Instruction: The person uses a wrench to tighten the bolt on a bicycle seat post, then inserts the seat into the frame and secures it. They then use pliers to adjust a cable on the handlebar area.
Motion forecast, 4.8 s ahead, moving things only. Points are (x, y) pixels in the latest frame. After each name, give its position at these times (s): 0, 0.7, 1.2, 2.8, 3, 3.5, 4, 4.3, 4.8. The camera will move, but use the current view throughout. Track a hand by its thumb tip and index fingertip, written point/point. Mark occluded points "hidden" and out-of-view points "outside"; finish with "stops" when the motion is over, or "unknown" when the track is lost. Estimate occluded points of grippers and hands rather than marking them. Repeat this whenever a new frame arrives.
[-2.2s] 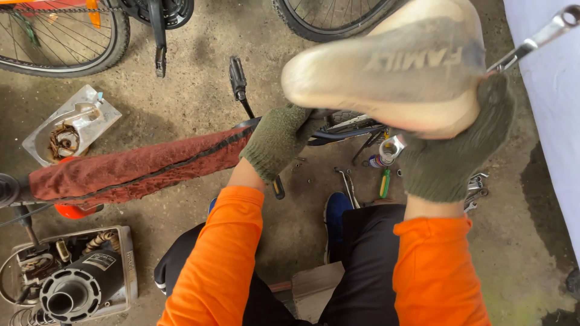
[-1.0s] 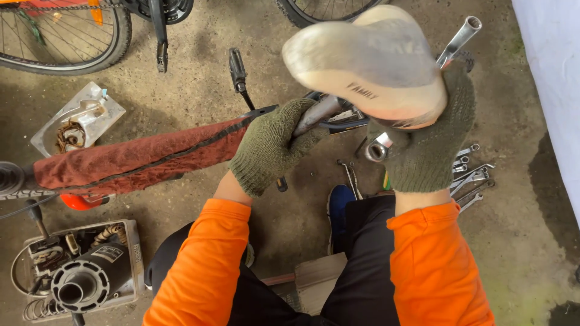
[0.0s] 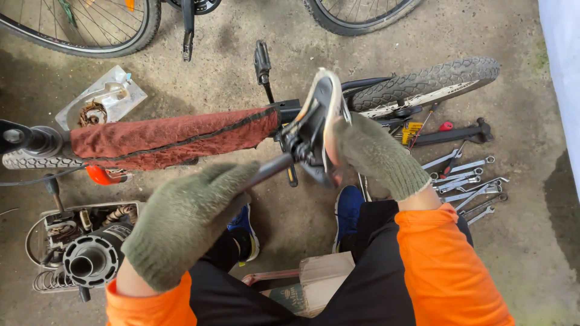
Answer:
beige bicycle saddle with seat post: (319, 127) (294, 179) (266, 205) (271, 162) (273, 158) (274, 184) stops
silver offset ring wrench: (345, 110) (312, 143) (288, 175) (342, 180) (331, 180) stops
orange-handled pliers: hidden (385, 196) (385, 196) (385, 196) (385, 196) (385, 196) (405, 192) (417, 190) (385, 102)
left hand: (239, 203)/(253, 166) (290, 226)/(279, 216) (286, 180)/(275, 179) (317, 183)/(313, 165) (322, 174)/(323, 160) (310, 102)/(316, 88) (310, 104)/(313, 89) (319, 98)/(322, 83) (344, 91)/(341, 72)
right hand: (344, 145)/(353, 137) (304, 159)/(308, 181) (298, 192)/(302, 189) (337, 199)/(335, 202) (341, 196)/(341, 198) (365, 177)/(367, 178) (377, 169)/(381, 167) (404, 173)/(411, 169) (385, 120)/(385, 108)

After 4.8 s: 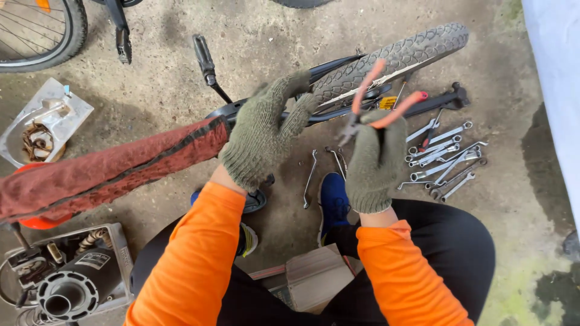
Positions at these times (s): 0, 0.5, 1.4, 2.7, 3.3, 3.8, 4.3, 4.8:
orange-handled pliers: (364, 116) (288, 89) (288, 92) (308, 92) (309, 96) (304, 89) (299, 94) (298, 114)
left hand: (313, 107)/(308, 80) (286, 87)/(290, 66) (283, 84)/(283, 76) (290, 74)/(303, 62) (269, 91)/(273, 46) (306, 100)/(309, 53) (298, 86)/(307, 69) (285, 54)/(295, 82)
right hand: (366, 132)/(365, 119) (309, 72)/(302, 66) (300, 99)/(298, 87) (311, 82)/(340, 51) (309, 86)/(318, 50) (306, 98)/(284, 66) (307, 92)/(304, 81) (299, 126)/(295, 95)

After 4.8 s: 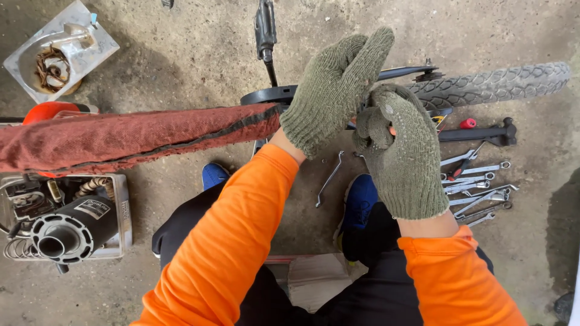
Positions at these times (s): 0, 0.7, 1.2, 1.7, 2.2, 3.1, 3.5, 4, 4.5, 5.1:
orange-handled pliers: (364, 118) (359, 107) (372, 92) (371, 96) (381, 106) hidden hidden (391, 93) (377, 98) (374, 102)
left hand: (381, 46)/(373, 80) (378, 48)/(369, 79) (364, 61)/(368, 35) (361, 33)/(373, 58) (400, 38)/(409, 54) (423, 65)/(447, 49) (433, 79)/(450, 68) (391, 73)/(411, 51) (353, 71)/(354, 74) (348, 85)/(350, 66)
right hand: (359, 130)/(366, 95) (385, 98)/(373, 88) (392, 88)/(388, 59) (420, 78)/(413, 58) (409, 89)/(404, 68) (419, 78)/(416, 53) (419, 79)/(414, 57) (425, 75)/(410, 59) (430, 79)/(427, 69) (403, 77)/(415, 85)

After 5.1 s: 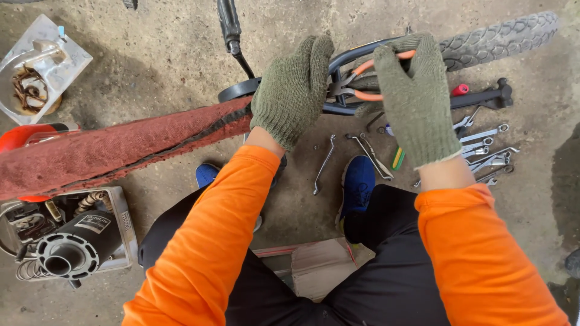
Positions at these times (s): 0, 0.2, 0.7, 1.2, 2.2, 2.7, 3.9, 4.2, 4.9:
orange-handled pliers: (353, 83) (353, 86) (353, 84) (352, 76) (362, 88) (377, 81) (377, 84) (374, 48) (330, 148)
left hand: (325, 66)/(325, 45) (328, 64)/(325, 46) (328, 59)/(324, 43) (361, 33)/(377, 26) (407, 43)/(425, 11) (400, 42)/(385, 57) (401, 30)/(391, 46) (371, 65)/(381, 11) (311, 160)/(318, 138)
right hand: (382, 53)/(395, 59) (380, 52)/(386, 60) (377, 51)/(383, 60) (379, 58)/(381, 29) (376, 72)/(427, 19) (368, 95)/(366, 68) (371, 90)/(367, 63) (407, 61)/(411, 45) (333, 161)/(324, 109)

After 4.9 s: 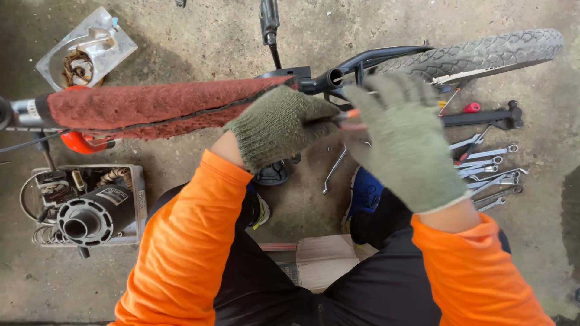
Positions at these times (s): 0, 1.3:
left hand: (331, 127)/(338, 112) (276, 166)/(265, 158)
right hand: (350, 134)/(346, 83) (317, 185)/(324, 164)

